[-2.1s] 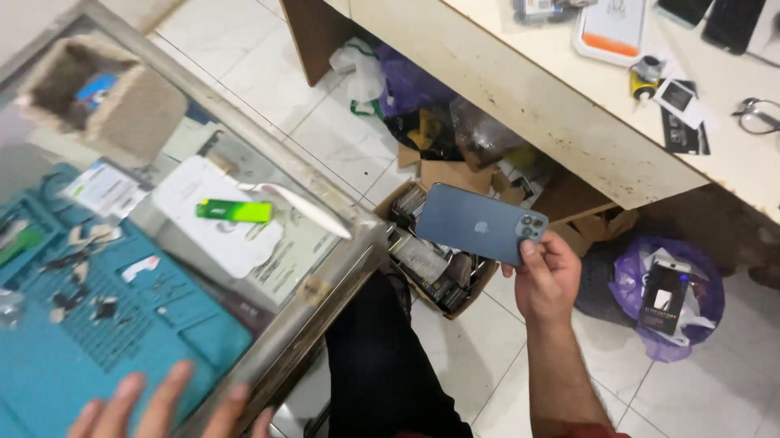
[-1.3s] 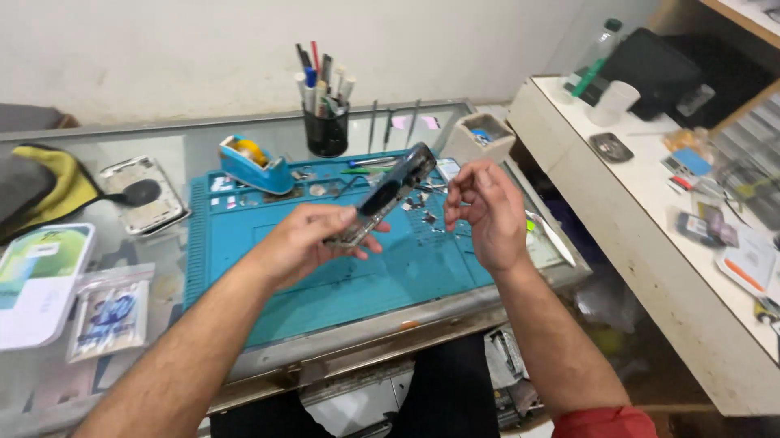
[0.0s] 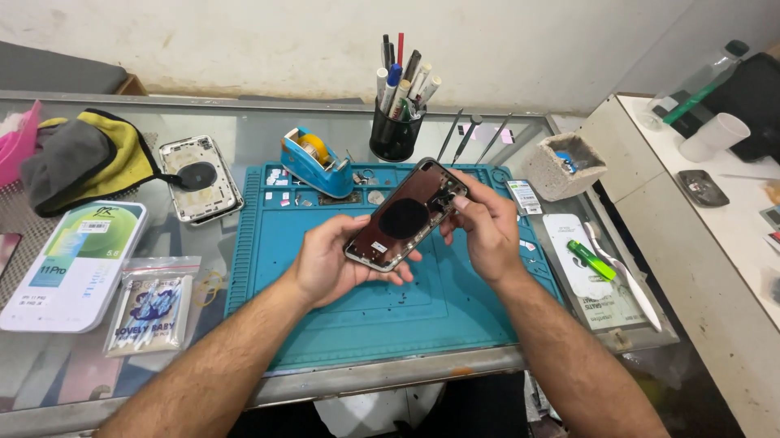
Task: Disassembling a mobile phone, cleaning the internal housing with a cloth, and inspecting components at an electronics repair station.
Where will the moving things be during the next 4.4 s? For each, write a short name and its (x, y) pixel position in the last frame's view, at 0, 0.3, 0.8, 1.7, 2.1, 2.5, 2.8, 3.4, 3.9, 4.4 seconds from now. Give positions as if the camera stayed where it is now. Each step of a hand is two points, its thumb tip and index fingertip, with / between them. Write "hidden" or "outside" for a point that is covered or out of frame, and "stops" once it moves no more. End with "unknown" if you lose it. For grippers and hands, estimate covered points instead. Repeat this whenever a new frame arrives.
blue iPhone back housing: (405, 215) (407, 217) (411, 224) (405, 217) (405, 212) (415, 210) (417, 213) (419, 218) (428, 228) (423, 223)
left hand: (363, 215)/(413, 233) (365, 218)/(417, 236) (369, 222)/(422, 243) (360, 213)/(418, 238) (365, 215)/(417, 236) (411, 252)/(398, 205) (419, 262)/(403, 209) (405, 261)/(393, 190) (413, 266)/(396, 197) (407, 263)/(393, 193)
right hand: (457, 199)/(443, 170) (456, 202)/(444, 171) (455, 194)/(441, 177) (466, 191)/(450, 169) (457, 187)/(445, 168) (424, 214)/(415, 173) (419, 223)/(413, 176) (433, 256)/(416, 177) (452, 266)/(427, 184) (442, 264)/(421, 181)

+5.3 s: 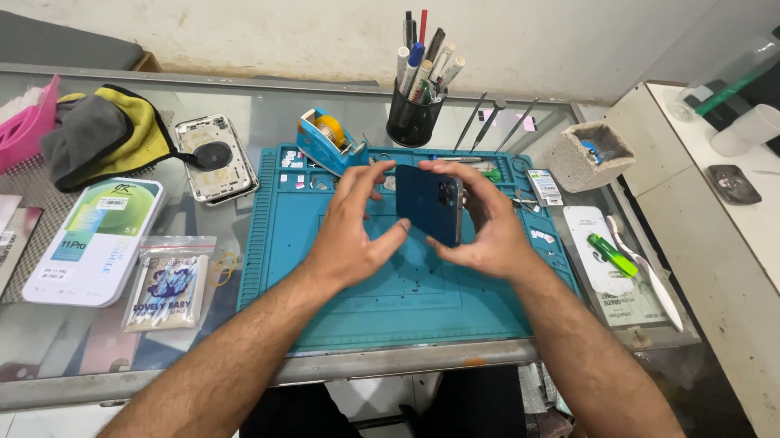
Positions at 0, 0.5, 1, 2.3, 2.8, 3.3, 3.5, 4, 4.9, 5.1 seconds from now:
blue iPhone back housing: (429, 204) (415, 224) (412, 226) (365, 154) (397, 156) (378, 191) (422, 243) (526, 374) (512, 394) (496, 387)
gray and yellow cloth: (107, 135) (107, 135) (107, 135) (36, 144) (94, 91) (537, 67) (777, 305) outside (644, 426) (634, 432)
left hand: (405, 224)/(392, 164) (396, 186)/(396, 181) (396, 185)/(395, 196) (394, 208)/(372, 173) (409, 215)/(385, 155) (382, 233)/(377, 154) (399, 305)/(443, 222) (483, 416)/(545, 349) outside/(543, 383) (459, 406)/(542, 386)
right hand: (423, 244)/(435, 170) (411, 245)/(407, 206) (401, 261)/(407, 203) (59, 168)/(129, 128) (100, 18)/(124, 34) outside outside (587, 426)/(601, 428) (616, 373)/(625, 372) (629, 369)/(624, 359)

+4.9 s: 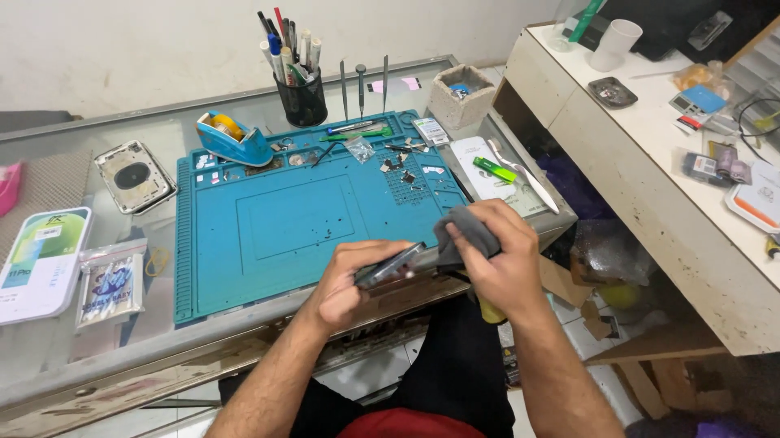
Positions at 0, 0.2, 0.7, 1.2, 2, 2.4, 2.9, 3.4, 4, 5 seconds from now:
blue iPhone back housing: (390, 265) (380, 266) (391, 261) (378, 259) (360, 249) (377, 258) (372, 251) (373, 248) (364, 256) (379, 246)
gray and yellow cloth: (469, 249) (472, 261) (456, 257) (443, 219) (395, 288) (450, 224) (409, 243) (408, 256) (398, 303) (394, 276)
left hand: (371, 302)/(414, 253) (350, 283)/(420, 260) (392, 250)/(396, 245) (384, 233)/(398, 245) (348, 224)/(402, 215) (351, 227)/(409, 229) (342, 233)/(386, 228) (347, 218)/(396, 216) (332, 223)/(397, 228) (335, 220)/(389, 230)
right hand: (454, 224)/(456, 220) (465, 220)/(462, 216) (442, 221)/(441, 211) (420, 198)/(425, 181) (372, 292)/(375, 265) (443, 211)/(443, 193) (396, 247)/(392, 225) (404, 263)/(397, 240) (389, 318)/(381, 295) (366, 289)/(359, 270)

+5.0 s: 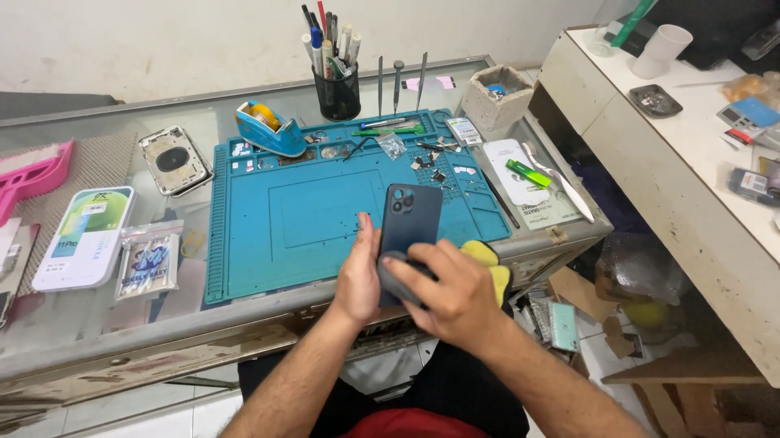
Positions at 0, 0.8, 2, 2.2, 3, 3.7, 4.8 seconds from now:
blue iPhone back housing: (408, 243) (398, 242) (390, 212) (395, 213) (374, 250) (392, 254) (401, 247)
gray and yellow cloth: (427, 274) (430, 260) (435, 272) (433, 266) (463, 277) (453, 296) (444, 307)
left hand: (367, 214)/(420, 227) (401, 219)/(409, 220) (365, 199)/(387, 188) (372, 201)/(391, 193) (351, 260)/(407, 205) (387, 272)/(411, 217) (368, 239)/(369, 207)
right hand: (395, 285)/(389, 266) (416, 264)/(413, 245) (430, 243)/(443, 229) (420, 243)/(430, 228) (460, 246)/(463, 235) (435, 272)/(438, 240) (420, 271)/(421, 256)

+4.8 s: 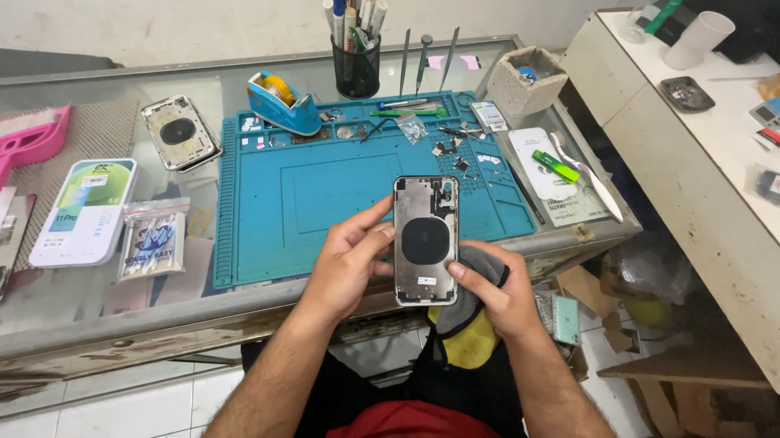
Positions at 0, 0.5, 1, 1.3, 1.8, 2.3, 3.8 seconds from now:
blue iPhone back housing: (425, 241) (424, 236) (421, 225) (426, 213) (403, 204) (399, 206) (352, 205)
gray and yellow cloth: (468, 307) (462, 305) (465, 301) (460, 282) (452, 282) (443, 291) (163, 112)
left hand: (391, 231)/(391, 196) (395, 238)/(389, 188) (387, 228)/(381, 182) (389, 229)/(383, 177) (375, 197)/(370, 169) (369, 201)/(377, 191) (336, 186)/(347, 167)
right hand: (444, 268)/(446, 252) (451, 260)/(449, 253) (457, 264)/(452, 249) (454, 241)/(450, 235) (438, 242)/(435, 236) (435, 220)/(427, 226) (187, 70)/(194, 22)

